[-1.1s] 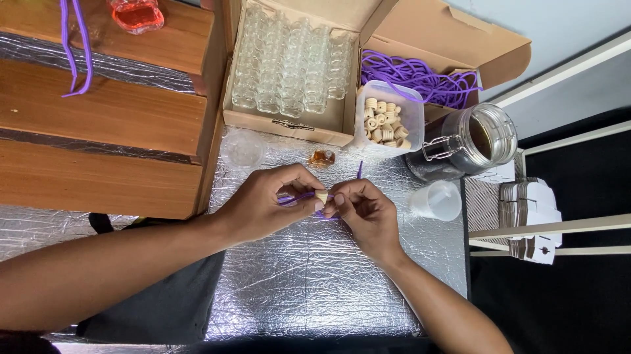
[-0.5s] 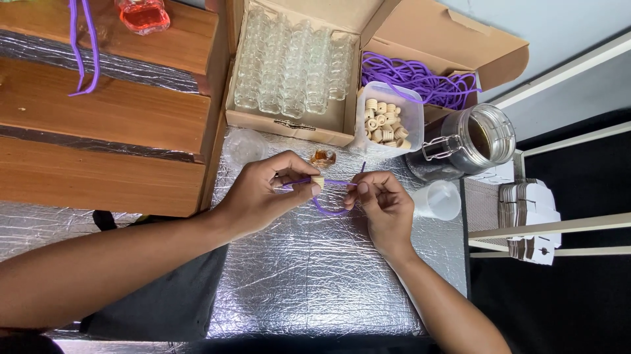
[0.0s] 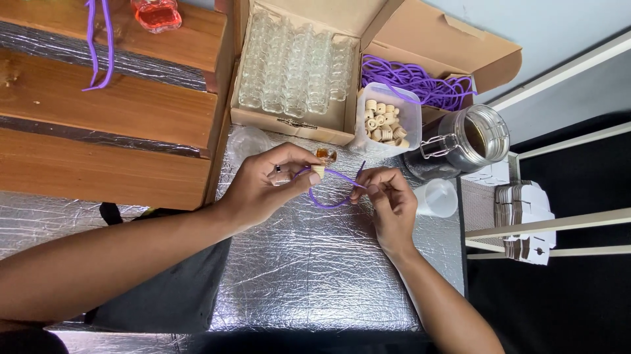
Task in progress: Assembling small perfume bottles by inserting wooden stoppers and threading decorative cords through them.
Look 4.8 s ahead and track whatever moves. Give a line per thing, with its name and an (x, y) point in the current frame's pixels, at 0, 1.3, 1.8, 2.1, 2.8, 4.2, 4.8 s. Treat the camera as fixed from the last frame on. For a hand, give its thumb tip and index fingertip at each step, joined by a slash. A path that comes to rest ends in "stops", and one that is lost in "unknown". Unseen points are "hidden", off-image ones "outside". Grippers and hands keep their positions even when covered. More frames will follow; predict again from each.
small wooden stopper: (317, 171) (322, 190) (321, 189) (319, 189) stops
purple cord: (319, 205) (322, 217) (323, 218) (322, 219) (324, 220) (335, 205) (333, 205)
left hand: (315, 180)/(318, 163) (319, 198)/(324, 185) (319, 197)/(324, 183) stops
right hand: (369, 183)/(368, 187) (349, 197)/(333, 185) (348, 207)/(332, 186) (348, 213)/(331, 185) (351, 221)/(333, 186) (354, 243)/(329, 187) (354, 251)/(327, 182)

